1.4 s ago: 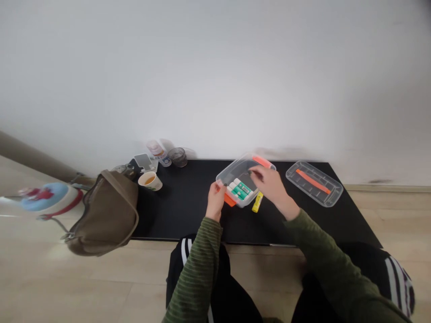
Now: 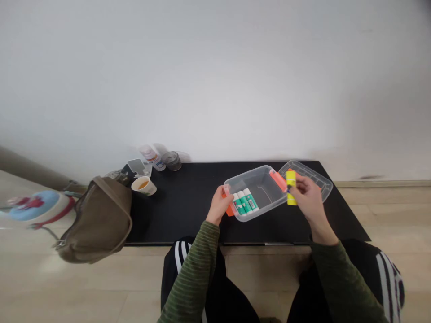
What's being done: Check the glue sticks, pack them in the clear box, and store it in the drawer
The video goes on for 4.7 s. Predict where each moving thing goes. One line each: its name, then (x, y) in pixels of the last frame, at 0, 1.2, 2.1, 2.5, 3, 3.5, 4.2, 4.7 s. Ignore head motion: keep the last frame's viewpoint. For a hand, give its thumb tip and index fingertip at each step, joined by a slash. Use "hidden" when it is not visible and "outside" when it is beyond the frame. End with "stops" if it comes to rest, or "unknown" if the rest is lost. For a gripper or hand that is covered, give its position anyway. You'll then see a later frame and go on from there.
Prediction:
clear plastic box with orange latches: (255, 193) (268, 203) (268, 201) (270, 202) (270, 201) (270, 207) stops
clear lid with orange handle: (308, 179) (308, 179) (304, 179) (306, 174) (320, 156) (275, 198) (270, 201) (270, 201)
yellow glue stick: (291, 188) (269, 207) (283, 207) stops
left hand: (233, 196)/(231, 187) (241, 201)/(242, 190) (241, 200)/(242, 190) (243, 199)/(239, 188) (243, 198)/(239, 187) (235, 191)/(242, 190) (241, 195)/(240, 191) (238, 195)/(228, 188)
right hand: (287, 188)/(289, 182) (270, 211)/(272, 212) (311, 200)/(312, 200) (316, 191)/(314, 191) (367, 179)/(366, 170) (291, 170)/(286, 173) (278, 172)/(276, 175) (286, 172)/(283, 174)

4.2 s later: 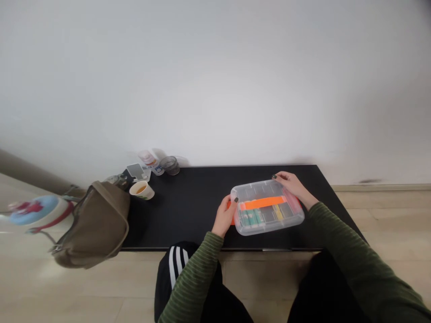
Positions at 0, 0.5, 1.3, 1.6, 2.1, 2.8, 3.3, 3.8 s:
white drawer: (275, 250) (275, 250) (275, 250) (275, 250) (275, 250) (275, 250) (278, 249) (283, 258)
left hand: (237, 199)/(237, 195) (234, 199)/(225, 192) (240, 209)/(232, 201) (238, 210)/(230, 200) (238, 212)/(229, 202) (241, 210)/(232, 201) (244, 209)/(236, 203) (244, 208)/(236, 203)
right hand: (274, 176)/(273, 179) (283, 176)/(280, 178) (293, 204)/(296, 192) (294, 205)/(294, 192) (295, 206)/(291, 192) (278, 263)/(278, 262) (278, 251)/(281, 252) (275, 271)/(282, 274)

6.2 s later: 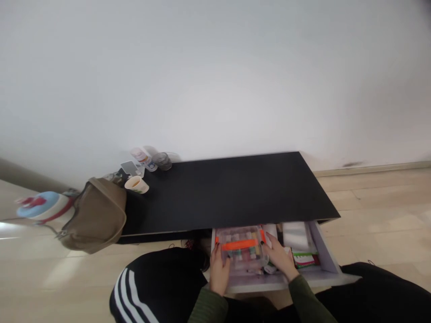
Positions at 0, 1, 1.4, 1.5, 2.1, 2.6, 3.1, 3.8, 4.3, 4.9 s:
clear plastic box with orange latches: (240, 251) (240, 235) (240, 235) (240, 235) (240, 235) (240, 235) (240, 235) (240, 235) (240, 235) (241, 256)
clear lid with orange handle: (240, 246) (239, 230) (239, 230) (239, 230) (239, 230) (239, 230) (239, 230) (239, 230) (239, 230) (241, 251)
white drawer: (275, 265) (265, 241) (262, 229) (262, 228) (263, 226) (263, 226) (263, 226) (263, 230) (266, 252) (277, 264)
left hand: (227, 258)/(224, 244) (250, 258)/(254, 259) (250, 242)/(252, 233) (249, 240)/(250, 230) (255, 287)/(260, 282) (231, 218)/(226, 189) (241, 228)/(242, 216) (236, 235)/(241, 223) (253, 277)/(255, 255) (271, 316)/(275, 306)

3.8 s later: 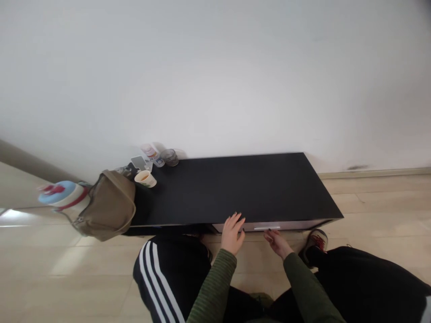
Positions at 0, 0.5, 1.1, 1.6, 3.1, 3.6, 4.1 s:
clear plastic box with orange latches: (243, 231) (243, 231) (244, 252) (284, 253) (255, 189) (244, 181) (233, 174)
clear lid with orange handle: (243, 227) (243, 227) (244, 247) (283, 245) (255, 184) (264, 176) (290, 164)
white drawer: (267, 227) (269, 247) (280, 261) (226, 255) (265, 228) stops
left hand: (240, 231)/(246, 219) (256, 272)/(258, 251) (272, 309)/(277, 301) (266, 286)/(274, 274) (230, 175)/(230, 182) unknown
right hand: (265, 231)/(271, 232) (262, 263)/(263, 269) (262, 244)/(268, 250) (306, 240)/(307, 241) (274, 171)/(272, 166) (290, 161)/(293, 153) (293, 172)/(286, 166)

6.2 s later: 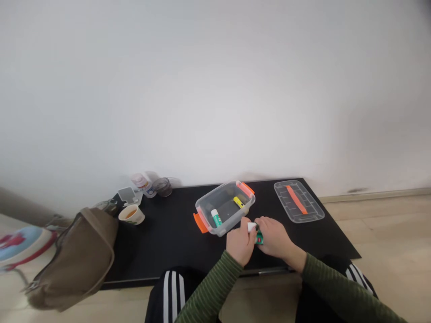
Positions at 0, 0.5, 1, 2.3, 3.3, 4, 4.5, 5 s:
green and white glue stick: (260, 233) (278, 217) stops
green and white glue stick: (259, 238) (275, 220) stops
green and white glue stick: (217, 218) (217, 218) (217, 218) (216, 211) (291, 205) (277, 208) stops
yellow glue stick: (238, 202) (238, 202) (238, 202) (219, 205) (294, 202) (278, 203) stops
white glue stick cap: (251, 228) (258, 224) (263, 221) hidden (258, 222) stops
white glue stick cap: (253, 225) (260, 222) (265, 219) hidden (267, 224) stops
white glue stick cap: (214, 213) (214, 213) (214, 213) (215, 211) hidden hidden (262, 219) (262, 218)
yellow glue stick cap: (236, 199) (236, 199) (236, 199) (217, 204) (258, 224) (255, 220) (255, 219) (256, 217)
left hand: (254, 227)/(252, 225) (263, 234)/(259, 226) (255, 228)/(259, 215) (207, 215)/(208, 202) (256, 227)/(252, 228) (256, 228)/(252, 218) (260, 229)/(259, 216) (254, 230)/(250, 212)
right hand: (259, 234)/(256, 226) (275, 227)/(278, 220) (274, 224)/(280, 215) (221, 216)/(222, 207) (290, 213)/(291, 199) (275, 210)/(276, 201) (275, 237)/(270, 215) (275, 228)/(273, 211)

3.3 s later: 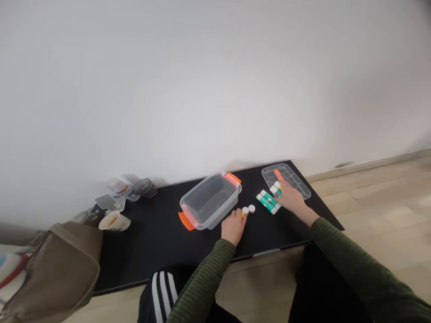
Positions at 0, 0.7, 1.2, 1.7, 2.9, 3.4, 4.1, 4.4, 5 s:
green and white glue stick: (271, 199) (271, 199) (261, 204) (263, 203) (262, 207) stops
green and white glue stick: (266, 204) (266, 204) (260, 210) (261, 207) (259, 208) (259, 208) (261, 208) (265, 212) (266, 229)
green and white glue stick: (276, 191) (263, 196) stops
yellow glue stick: (279, 188) (265, 190) stops
white glue stick cap: (245, 211) (245, 211) (247, 213) (246, 213) (246, 213) (246, 213) (246, 213) (248, 213) (239, 220)
left hand: (243, 216)/(240, 218) (244, 217)/(240, 208) (249, 217)/(246, 205) (243, 220)/(237, 202) unknown
right hand: (277, 198)/(277, 185) (262, 197)/(263, 188) (264, 222)/(257, 203) (263, 215)/(260, 199) unknown

